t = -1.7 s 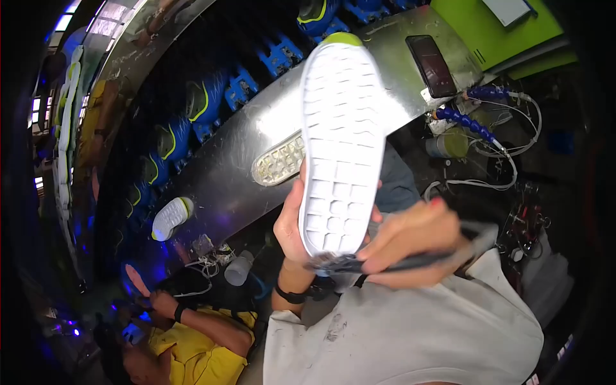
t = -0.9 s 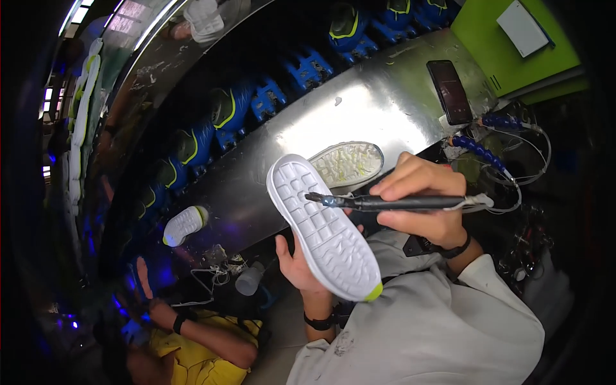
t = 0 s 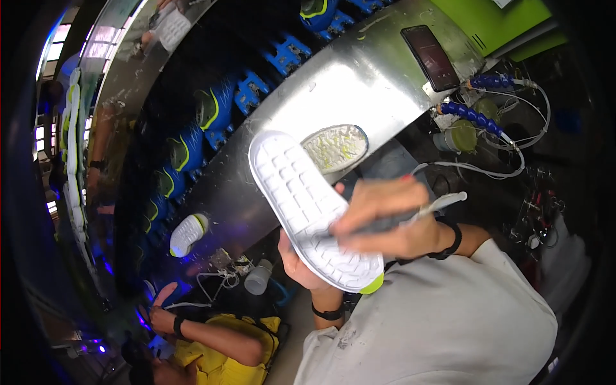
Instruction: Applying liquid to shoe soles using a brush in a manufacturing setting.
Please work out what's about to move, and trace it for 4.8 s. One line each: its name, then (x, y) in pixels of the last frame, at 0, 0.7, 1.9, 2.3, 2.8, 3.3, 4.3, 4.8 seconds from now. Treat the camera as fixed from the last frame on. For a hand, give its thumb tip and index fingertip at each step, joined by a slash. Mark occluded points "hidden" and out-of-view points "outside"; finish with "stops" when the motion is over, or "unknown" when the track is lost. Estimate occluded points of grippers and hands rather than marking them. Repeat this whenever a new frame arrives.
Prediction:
black glue brush with hose: (375, 225) (408, 257) (480, 150) (422, 158) (433, 180) (308, 221) (353, 316) (304, 229)
white sole with lime toe: (313, 212) (330, 195) hidden hidden hidden hidden hidden hidden
white sole with lime toe: hidden hidden hidden hidden (149, 122) (310, 243) (258, 225) (305, 248)
left hand: (275, 234)/(294, 186) (259, 220)/(298, 174) unknown
right hand: (349, 248)/(340, 230) (395, 262)/(389, 257) (489, 170)/(494, 147) (426, 173)/(421, 142) (440, 196)/(442, 170) (295, 233)/(283, 216) (346, 331)/(332, 325) (291, 233)/(278, 221)

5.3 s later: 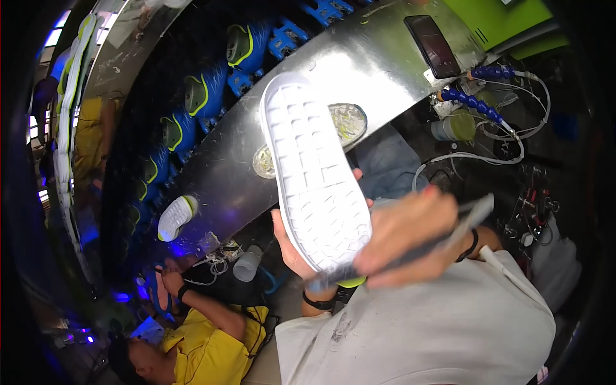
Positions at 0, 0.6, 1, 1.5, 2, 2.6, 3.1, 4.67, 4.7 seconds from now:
black glue brush with hose: (390, 260) (441, 205) (386, 298) (391, 107) (429, 225) (419, 122) (362, 169) (342, 195) (339, 196)
white sole with lime toe: (315, 178) (349, 178) (379, 167) (311, 144) outside hidden hidden hidden hidden
white sole with lime toe: (61, 64) (61, 64) (61, 64) (61, 64) (61, 64) (90, 113) (224, 140) (329, 240) (326, 243)
left hand: (264, 209)/(312, 156) (271, 183)/(335, 144) (237, 252)/(297, 194) (239, 196)/(291, 137) (161, 35)/outside (77, 163)/(85, 173) (220, 206)/(227, 199) (343, 275)/(348, 234) (341, 280)/(346, 233)
right hand: (368, 269)/(362, 260) (429, 219)/(422, 203) (381, 315)/(371, 300) (385, 122)/(384, 101) (419, 258)/(438, 243) (426, 131)/(422, 112) (372, 173)/(366, 160) (344, 205)/(340, 187) (337, 208)/(332, 188)

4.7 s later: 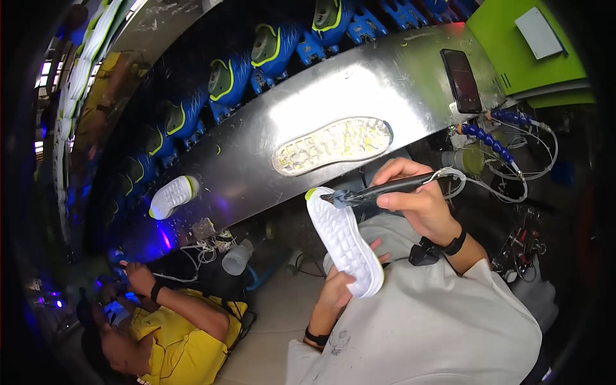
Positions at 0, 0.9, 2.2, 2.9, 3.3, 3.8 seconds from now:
black glue brush with hose: (385, 189) (371, 227) (413, 209) (380, 192) (404, 276) (407, 274)
white sole with lime toe: (345, 241) (317, 203) (333, 198) (337, 210) (349, 167) (365, 187)
left hand: (354, 282)/(361, 235) (295, 242)/(331, 219) (273, 211)/(317, 177) (291, 234)/(322, 199) (280, 185)/(344, 147) (281, 206)/(342, 178)
right hand: (381, 200)/(378, 180) (349, 238)/(345, 223) (405, 226)/(407, 207) (356, 224)/(356, 213) (396, 285)/(391, 270) (396, 281)/(391, 277)

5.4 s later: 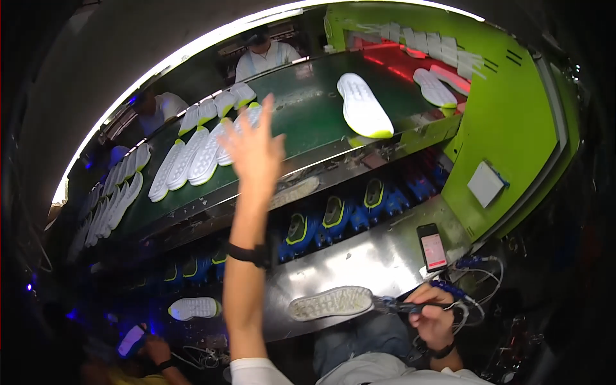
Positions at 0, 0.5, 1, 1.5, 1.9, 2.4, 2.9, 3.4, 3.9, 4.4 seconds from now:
black glue brush with hose: (412, 307) (401, 310) (338, 332) (363, 358) outside (370, 329) (342, 343) (360, 384) outside (330, 353)
white sole with lime toe: (239, 133) (292, 273) (327, 344) (313, 322) (332, 323) (323, 330) (319, 339) (335, 321) (348, 328) (311, 306)
left hand: (274, 131)/(260, 101) (316, 315)/(314, 296) (311, 365)/(343, 358) (290, 338)/(319, 317) (282, 330)/(303, 325) (291, 349)/(318, 325) (291, 362)/(312, 340) (295, 329)/(341, 314) (277, 337)/(319, 326) (266, 323)/(304, 299)
right hand: (426, 311)/(419, 302) (397, 319)/(400, 308) (325, 329)/(323, 322) (344, 368)/(340, 360) outside (362, 338)/(363, 325) (333, 351)/(330, 341) outside/(350, 384) outside/(345, 384) (329, 357)/(325, 354)

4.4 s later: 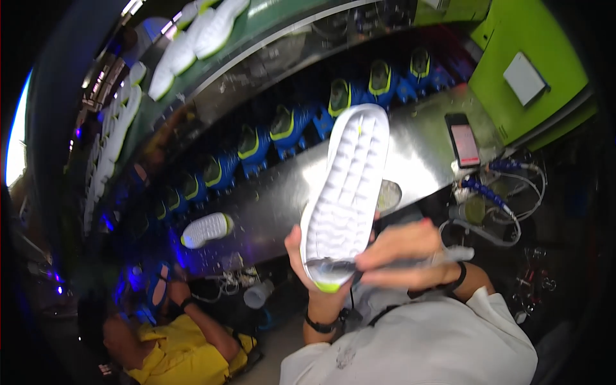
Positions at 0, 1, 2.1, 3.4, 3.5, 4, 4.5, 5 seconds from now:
black glue brush with hose: (375, 264) (427, 233) (375, 297) (351, 287) (380, 312) (407, 308) (377, 302) (350, 309)
white sole with lime toe: (345, 197) outside stops
white sole with lime toe: (221, 26) (204, 89) (341, 230) (336, 253) (338, 238) (360, 241) (355, 219) (326, 213)
left hand: (289, 227)/(334, 189) (234, 131)/(207, 120) (314, 248)/(356, 224) (295, 287)/(330, 245) (290, 258)/(342, 225) (295, 247)/(338, 226) (286, 272)/(341, 237) (275, 247)/(319, 211)
right hand: (373, 270)/(369, 266) (427, 248)/(430, 228) (369, 305)/(365, 295) (347, 298)/(345, 289) (366, 315)/(368, 304) (399, 318)/(394, 308) (361, 320)/(356, 305) (365, 250)/(360, 235)

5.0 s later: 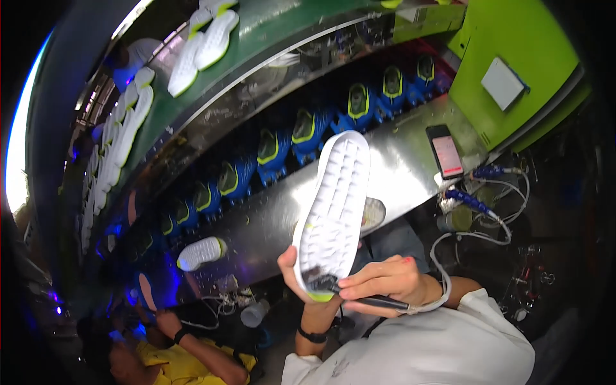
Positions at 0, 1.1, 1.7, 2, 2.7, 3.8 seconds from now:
black glue brush with hose: (364, 297) (413, 239) (329, 296) (344, 329) (383, 325) (349, 312)
white sole with lime toe: (334, 214) outside stops
white sole with lime toe: (217, 38) (253, 167) (332, 281) (311, 258) (256, 250) (324, 249)
left hand: (288, 247)/(326, 213) (299, 197)/(288, 176) (311, 303)/(342, 288) (296, 285)/(328, 256) (258, 288)/(266, 256) (281, 257)/(330, 234)
right hand: (373, 242)/(368, 228) (418, 251)/(418, 233) (324, 294)/(319, 288) (339, 332)/(330, 329) (385, 340)/(377, 331) (340, 318)/(337, 310)

